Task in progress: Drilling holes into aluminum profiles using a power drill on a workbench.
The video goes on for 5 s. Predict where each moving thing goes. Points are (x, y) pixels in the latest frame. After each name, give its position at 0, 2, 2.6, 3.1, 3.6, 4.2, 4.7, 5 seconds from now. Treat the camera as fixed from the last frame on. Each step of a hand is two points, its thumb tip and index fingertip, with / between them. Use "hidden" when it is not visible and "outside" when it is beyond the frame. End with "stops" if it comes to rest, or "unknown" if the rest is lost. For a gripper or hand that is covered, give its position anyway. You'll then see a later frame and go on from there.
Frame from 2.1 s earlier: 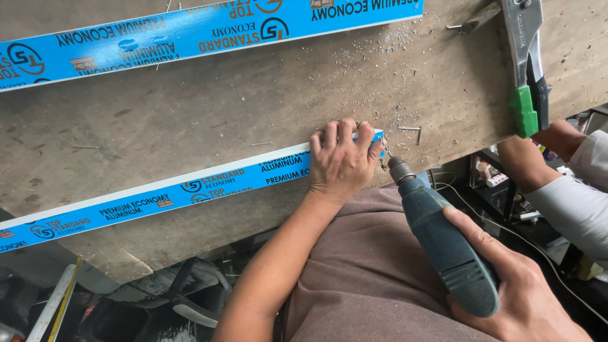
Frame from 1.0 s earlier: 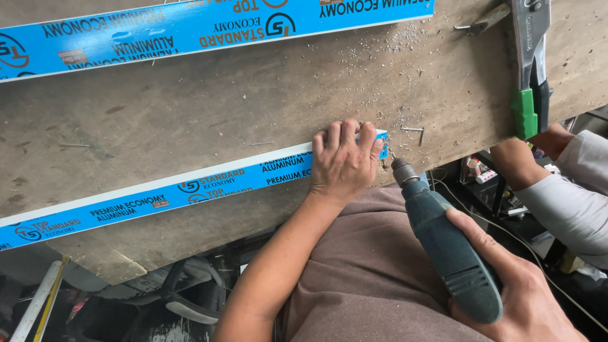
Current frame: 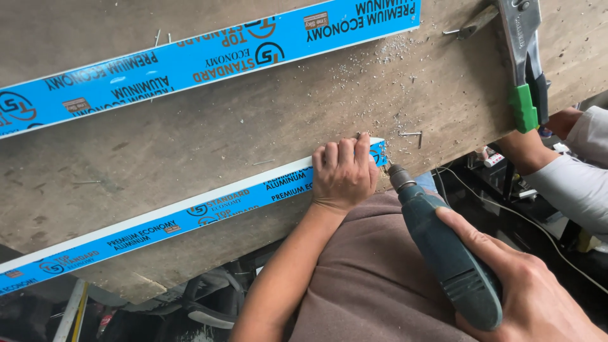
dark teal power drill: (447, 247) (517, 252) (523, 255) (484, 239) (459, 233) (456, 237) (454, 238) (450, 239)
aluminum profile with blue film: (190, 211) hidden (126, 199) (176, 236) (177, 214) (179, 208) stops
right hand: (459, 314)/(438, 207) (516, 311)/(524, 223) (517, 316)/(529, 227) (494, 302)/(483, 206) (476, 295)/(457, 199) (474, 296)/(455, 203) (471, 295)/(451, 202) (462, 298)/(446, 199)

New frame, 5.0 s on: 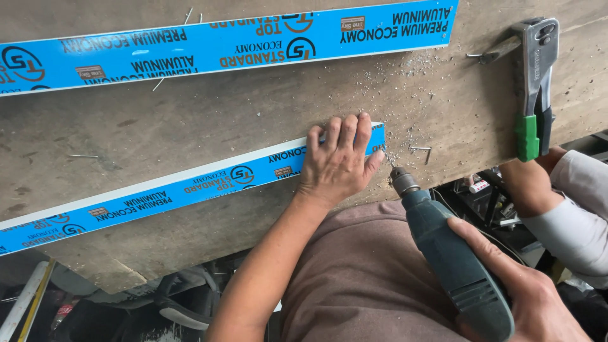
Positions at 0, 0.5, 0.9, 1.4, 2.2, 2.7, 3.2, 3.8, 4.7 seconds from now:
dark teal power drill: (452, 256) (455, 248) (457, 245) (456, 247) (492, 261) (426, 294) (471, 261) (457, 248) (454, 243)
aluminum profile with blue film: (178, 191) (175, 189) (174, 189) (174, 190) (174, 194) (180, 208) (180, 208) (182, 194) (180, 189)
left hand: (383, 153)/(364, 114) (358, 142)/(363, 114) (359, 141)/(362, 114) (359, 144)/(363, 114) (387, 164)/(369, 118) (380, 206)/(389, 226) (380, 177)/(371, 148) (386, 139)/(367, 129) (372, 151)/(367, 123)
right hand: (459, 317)/(453, 216) (460, 320)/(450, 211) (461, 314)/(451, 209) (467, 311)/(449, 208) (531, 302)/(509, 232) outside/(416, 269) (462, 321)/(469, 230) (457, 313)/(460, 218) (457, 312)/(451, 205)

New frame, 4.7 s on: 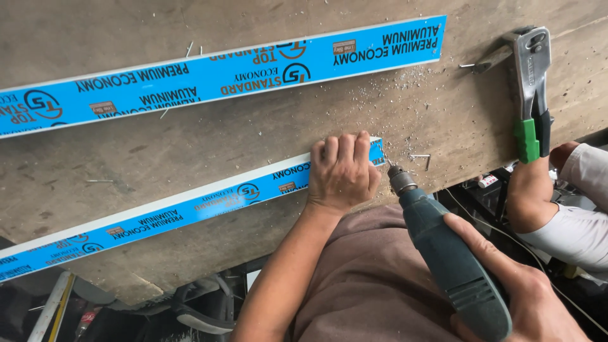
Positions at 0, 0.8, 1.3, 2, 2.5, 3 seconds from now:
dark teal power drill: (450, 253) (449, 249) (455, 243) (600, 224) outside outside
aluminum profile with blue film: (188, 209) (184, 208) (182, 208) (180, 233) (199, 248) (176, 239)
left hand: (369, 163)/(363, 136) (367, 161)/(362, 134) (367, 160)/(362, 134) (380, 166)/(373, 142) (299, 183)/(268, 174) (288, 159)/(243, 160)
right hand: (457, 318)/(447, 214) (461, 319)/(449, 211) (475, 303)/(453, 209) (566, 277)/outside (573, 157)/outside (585, 141)/outside

